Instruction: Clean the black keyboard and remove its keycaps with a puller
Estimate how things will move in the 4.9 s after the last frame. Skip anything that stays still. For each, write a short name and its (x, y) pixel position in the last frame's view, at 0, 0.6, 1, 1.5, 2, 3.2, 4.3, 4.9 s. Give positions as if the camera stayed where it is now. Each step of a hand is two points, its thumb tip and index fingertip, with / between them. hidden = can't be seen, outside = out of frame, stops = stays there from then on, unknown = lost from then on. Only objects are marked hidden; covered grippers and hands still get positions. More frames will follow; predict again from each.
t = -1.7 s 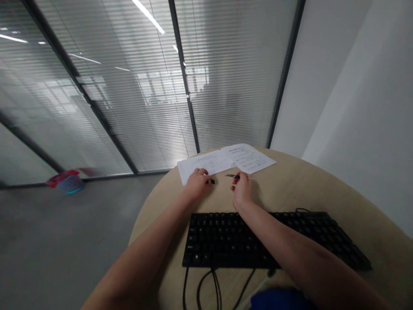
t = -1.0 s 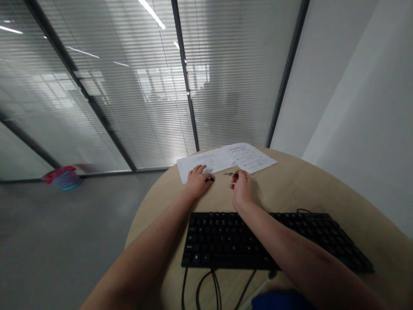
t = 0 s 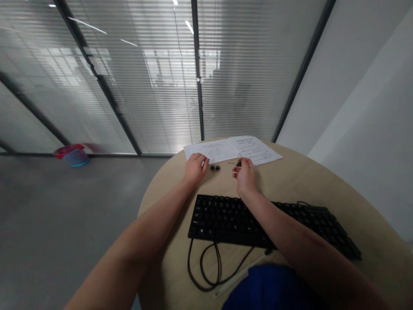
black keycap puller: (238, 164) (239, 172) (226, 177) (225, 183) stops
left hand: (207, 159)/(208, 162) (199, 162)/(201, 170) (212, 174)/(202, 181) (214, 190)/(203, 191) (211, 196)/(209, 196) (210, 197)/(212, 198) (216, 185)/(216, 187) (214, 183)/(217, 182)
right hand: (243, 159)/(240, 161) (238, 159)/(235, 167) (219, 178)/(223, 176) (224, 175)/(225, 182) (226, 175)/(226, 182) (218, 191)/(220, 194) (221, 185)/(222, 187) (219, 187)/(220, 188)

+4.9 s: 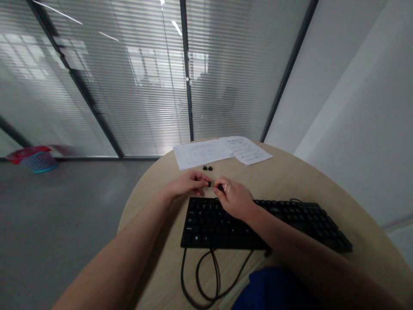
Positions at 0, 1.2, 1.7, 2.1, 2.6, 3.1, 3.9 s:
black keycap puller: (220, 187) (242, 168) (242, 166) (240, 167) (240, 167) (237, 173) (222, 190)
black keycap: (209, 184) (211, 173) (214, 167) stops
left hand: (208, 186)/(211, 184) (210, 175)/(211, 172) (212, 170)/(214, 167) (214, 171)/(216, 168) (214, 172)/(216, 168) (211, 152)/(212, 154) (218, 186)/(215, 191)
right hand: (214, 189)/(215, 190) (248, 161)/(244, 166) (246, 162)/(242, 167) (244, 161)/(243, 166) (243, 161)/(242, 166) (242, 163)/(241, 171) (219, 184)/(222, 188)

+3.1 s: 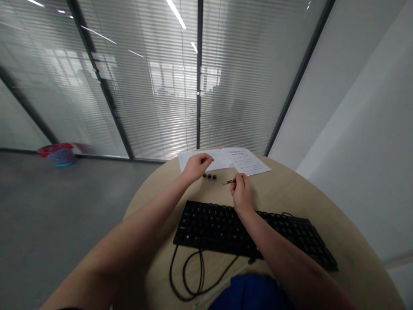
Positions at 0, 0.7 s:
black keycap puller: (233, 181) (217, 195)
left hand: (211, 160)/(212, 162) (215, 192)/(213, 196)
right hand: (237, 173)/(236, 180) (214, 190)/(217, 194)

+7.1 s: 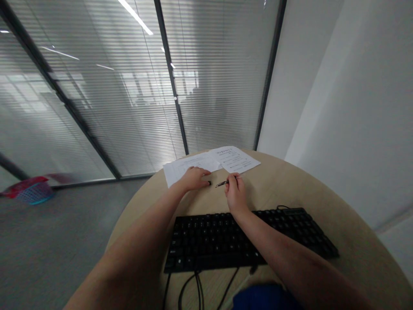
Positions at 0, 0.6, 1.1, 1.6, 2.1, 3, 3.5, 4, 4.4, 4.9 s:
black keycap puller: (226, 182) (216, 187) (215, 205) (216, 207) (218, 206) (221, 202) (217, 210) (214, 207) (218, 206) (223, 205)
left hand: (207, 183)/(210, 175) (204, 199)/(199, 208) (206, 204)/(200, 213) (206, 205)/(201, 212) (206, 205)/(201, 212) (207, 200)/(204, 208) (205, 203)/(202, 206) (206, 202)/(202, 206) (207, 203)/(205, 205) (209, 207)/(206, 208)
right hand: (229, 175)/(228, 180) (216, 178)/(219, 183) (213, 198)/(218, 204) (213, 204)/(216, 210) (212, 210)/(214, 213) (215, 205)/(216, 208) (212, 212)/(212, 215) (220, 205)/(217, 212) (222, 199)/(215, 196) (212, 207)/(213, 203)

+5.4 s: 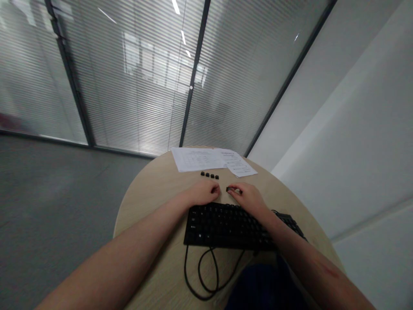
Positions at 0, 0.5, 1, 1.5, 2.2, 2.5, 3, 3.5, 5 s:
black keycap puller: (237, 190) (242, 189) (247, 189) (252, 188) (238, 195) (237, 196) (234, 199) (234, 201) (252, 195)
black keycap: (228, 189) (222, 177) stops
left hand: (216, 195)/(216, 198) (213, 200)/(212, 204) (215, 200)/(213, 203) (216, 198)/(212, 202) (213, 195)/(208, 199) (215, 195)/(209, 199) (215, 195)/(210, 199) (215, 196)/(210, 200) (230, 193)/(232, 192)
right hand: (229, 191)/(227, 188) (223, 178)/(221, 177) (224, 177)/(222, 172) (257, 174)/(245, 185) (240, 186)/(238, 194) (238, 188)/(235, 195) (233, 195)/(233, 200) (232, 198)/(232, 201) (252, 185)/(248, 190)

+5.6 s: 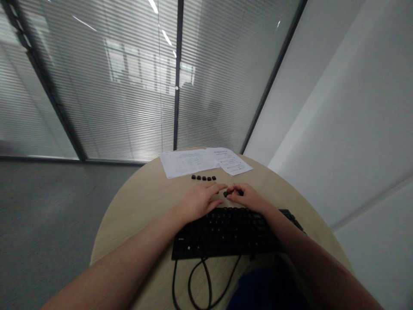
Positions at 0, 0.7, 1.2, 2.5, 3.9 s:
black keycap puller: (238, 192) (243, 186) (246, 181) (234, 200) (239, 196)
black keycap: (226, 194) (219, 178) stops
left hand: (220, 200)/(225, 189) (210, 201)/(205, 204) (211, 200)/(207, 204) (211, 202)/(203, 208) (227, 209)/(228, 206)
right hand: (226, 196)/(225, 194) (220, 180)/(219, 179) (247, 169)/(237, 179) (230, 197)/(232, 202) (243, 185)/(237, 194)

